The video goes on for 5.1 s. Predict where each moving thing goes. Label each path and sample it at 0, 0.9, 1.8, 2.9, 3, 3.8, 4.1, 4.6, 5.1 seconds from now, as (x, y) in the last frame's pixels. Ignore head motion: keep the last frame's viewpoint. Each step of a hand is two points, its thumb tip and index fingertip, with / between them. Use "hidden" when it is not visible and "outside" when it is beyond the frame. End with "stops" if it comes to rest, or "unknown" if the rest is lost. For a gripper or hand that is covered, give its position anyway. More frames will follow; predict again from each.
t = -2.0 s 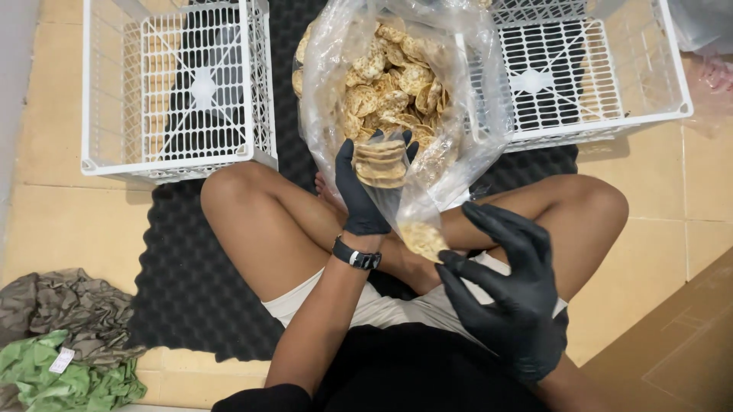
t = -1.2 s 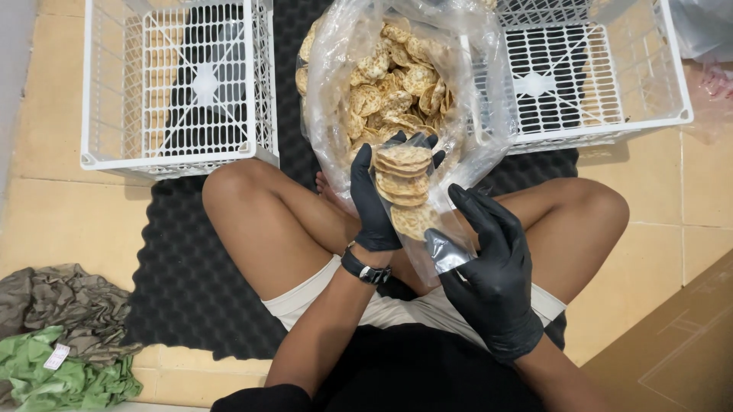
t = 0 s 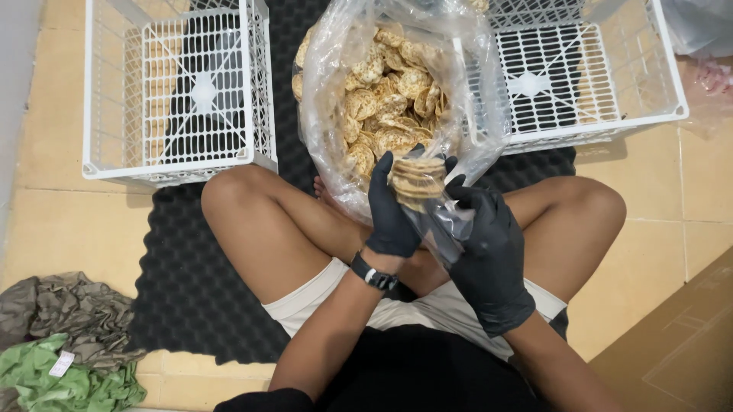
small clear bag of stacked chips: (419, 185) (412, 180) (413, 178) (411, 178) (411, 178) (407, 179) (405, 178) (385, 155) (374, 150)
left hand: (393, 152)/(426, 144) (395, 148)/(424, 145) (403, 146)/(425, 132) (391, 147)/(426, 142) (389, 146)/(425, 140) (389, 146)/(424, 142) (387, 145)/(422, 141) (366, 117)/(397, 115) (351, 111)/(382, 112)
right hand: (429, 213)/(450, 191) (423, 254)/(425, 221) (412, 259)/(413, 219) (406, 273)/(411, 236) (421, 253)/(416, 242) (441, 250)/(435, 237) (474, 239)/(476, 221) (434, 132)/(419, 116) (407, 126)/(396, 119)

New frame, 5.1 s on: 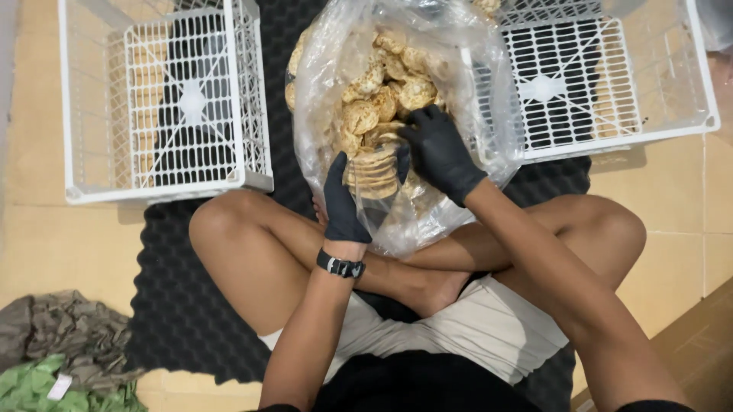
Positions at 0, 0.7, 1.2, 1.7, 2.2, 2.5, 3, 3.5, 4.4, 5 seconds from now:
small clear bag of stacked chips: (373, 177) (373, 192) (376, 187) (386, 197) (408, 214) (416, 220) (408, 212) (408, 219) (383, 212) (381, 208)
round tempeh chip: hidden (463, 213) (427, 301) (420, 274) (422, 258) (420, 254) (410, 230) (409, 237) (383, 227) (383, 224)
left hand: (348, 137)/(382, 134) (346, 157)/(384, 148) (354, 153)/(386, 142) (351, 168)/(386, 157) (382, 174)/(410, 161) (390, 179)/(424, 170) (385, 176)/(419, 168) (391, 179)/(420, 168) (359, 181)/(393, 168) (358, 177)/(392, 166)
right hand: (409, 143)/(398, 135) (479, 225)/(490, 221) (470, 305)/(464, 319) (457, 311)/(438, 303) (438, 288)/(435, 283) (437, 276)/(434, 278) (440, 289)/(425, 277) (418, 319)/(417, 299) (446, 180)/(436, 167) (425, 142)/(411, 135)

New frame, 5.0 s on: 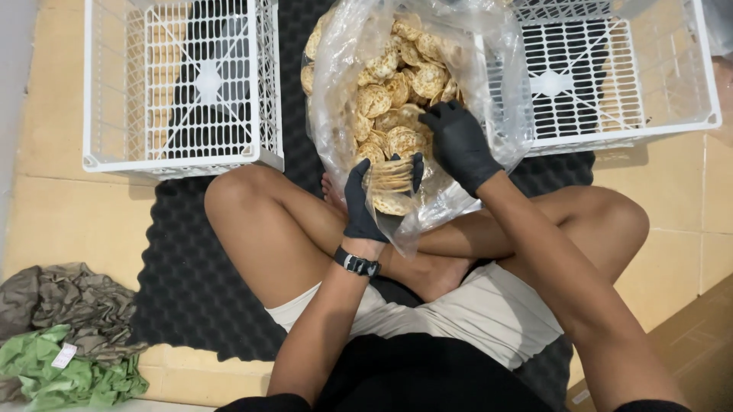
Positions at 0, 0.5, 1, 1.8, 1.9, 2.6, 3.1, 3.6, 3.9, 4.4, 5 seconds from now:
small clear bag of stacked chips: (391, 189) (392, 188) (393, 186) (399, 193) (404, 193) (418, 199) (429, 209) (447, 200) (468, 227) (471, 223) (472, 212)
round tempeh chip: hidden (461, 135) (435, 260) (410, 232) (411, 224) hidden hidden hidden hidden hidden hidden
left hand: (370, 157)/(402, 149) (368, 154)/(400, 144) (365, 157)/(393, 149) (369, 162)/(396, 156) (373, 165)/(401, 155) (393, 159)/(422, 150) (415, 171)/(440, 165) (408, 173)/(452, 172) (438, 246)/(440, 196) (472, 253)/(459, 186) (476, 243)/(452, 182)
right hand: (435, 129)/(421, 122) (470, 149)/(481, 141) (461, 273)/(450, 264) (429, 241)/(429, 228) (431, 234)/(437, 202) (460, 245)/(451, 236) (473, 245)/(456, 234) (479, 218)/(481, 213) (507, 196)/(500, 192) (472, 221)/(535, 151) (461, 228)/(484, 197)

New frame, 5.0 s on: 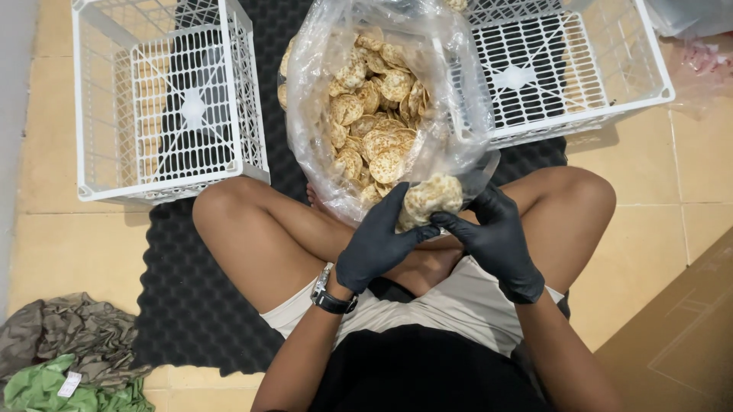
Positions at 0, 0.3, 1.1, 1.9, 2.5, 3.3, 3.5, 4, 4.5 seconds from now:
small clear bag of stacked chips: (433, 198) (431, 198) (522, 78) (466, 46) (454, 47) (469, 32) stops
left hand: (445, 229)/(419, 175) (443, 234)/(420, 178) (516, 85)/(514, 44) (474, 3)/(465, 1) (455, 2)/outside (451, 31)/(453, 27) (423, 83)/(424, 88) (414, 172)/(408, 173) (411, 165)/(406, 171)
right hand: (430, 217)/(447, 185) (434, 215)/(457, 168) (530, 89)/(542, 50) (484, 35)/(486, 24) (469, 40)/(480, 28) (515, 62)/(518, 60) (489, 110)/(483, 112) (447, 154)/(456, 152) (464, 152)/(474, 157)

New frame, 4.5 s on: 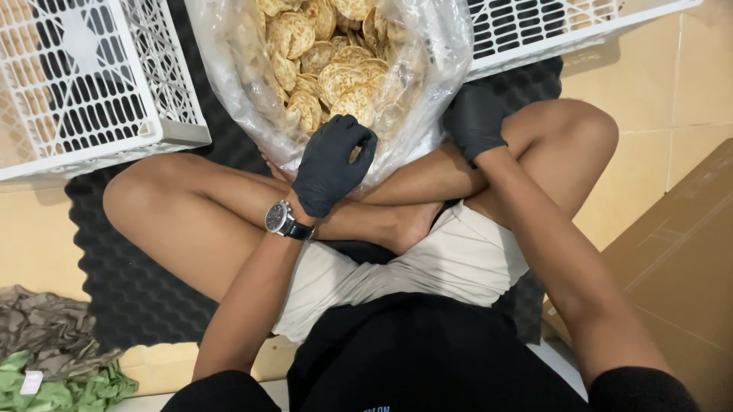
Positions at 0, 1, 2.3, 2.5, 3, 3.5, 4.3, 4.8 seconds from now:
small empty clear plastic bag: hidden (499, 127) (428, 234) (446, 238) (422, 227) (409, 234) (409, 232) (411, 247)
left hand: (373, 137)/(367, 145) (374, 140)/(372, 128) (411, 261)/(373, 148) (436, 235)/(435, 224) (404, 211)/(407, 221) (389, 203)/(397, 203) (403, 208)/(391, 220) (407, 211)/(411, 218)
right hand: (438, 102)/(449, 106) (525, 116)/(530, 106) (457, 209)/(457, 200) (450, 215)/(449, 205) (451, 191)/(451, 190) (428, 195)/(428, 187) (415, 207)/(430, 191) (455, 186)/(440, 198)

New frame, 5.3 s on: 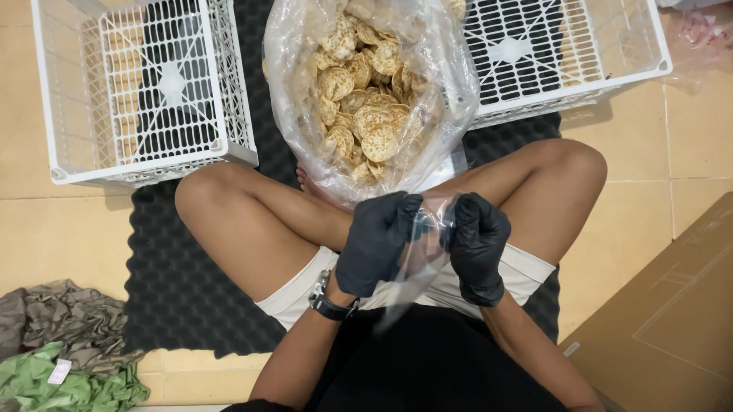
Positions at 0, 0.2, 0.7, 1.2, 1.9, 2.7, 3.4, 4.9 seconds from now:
small empty clear plastic bag: (419, 252) (417, 244) (418, 233) (433, 260) (440, 234) (382, 158) (365, 132) (364, 130)
round tempeh chip: (379, 144) (379, 144) (379, 144) (379, 144) (379, 144) (379, 144) (379, 144) (405, 170)
left hand: (413, 197)/(419, 207) (410, 189)/(424, 185) (404, 201)/(417, 199) (426, 247)/(426, 237) (414, 215)/(425, 195) (363, 181)/(361, 171) (336, 153)/(337, 150) (381, 163)/(378, 158)
right hand: (467, 198)/(459, 215) (447, 194)/(444, 193) (457, 189)/(454, 217) (419, 214)/(411, 199) (454, 197)/(451, 188) (404, 176)/(405, 171) (384, 184)/(374, 178) (425, 208)/(409, 191)

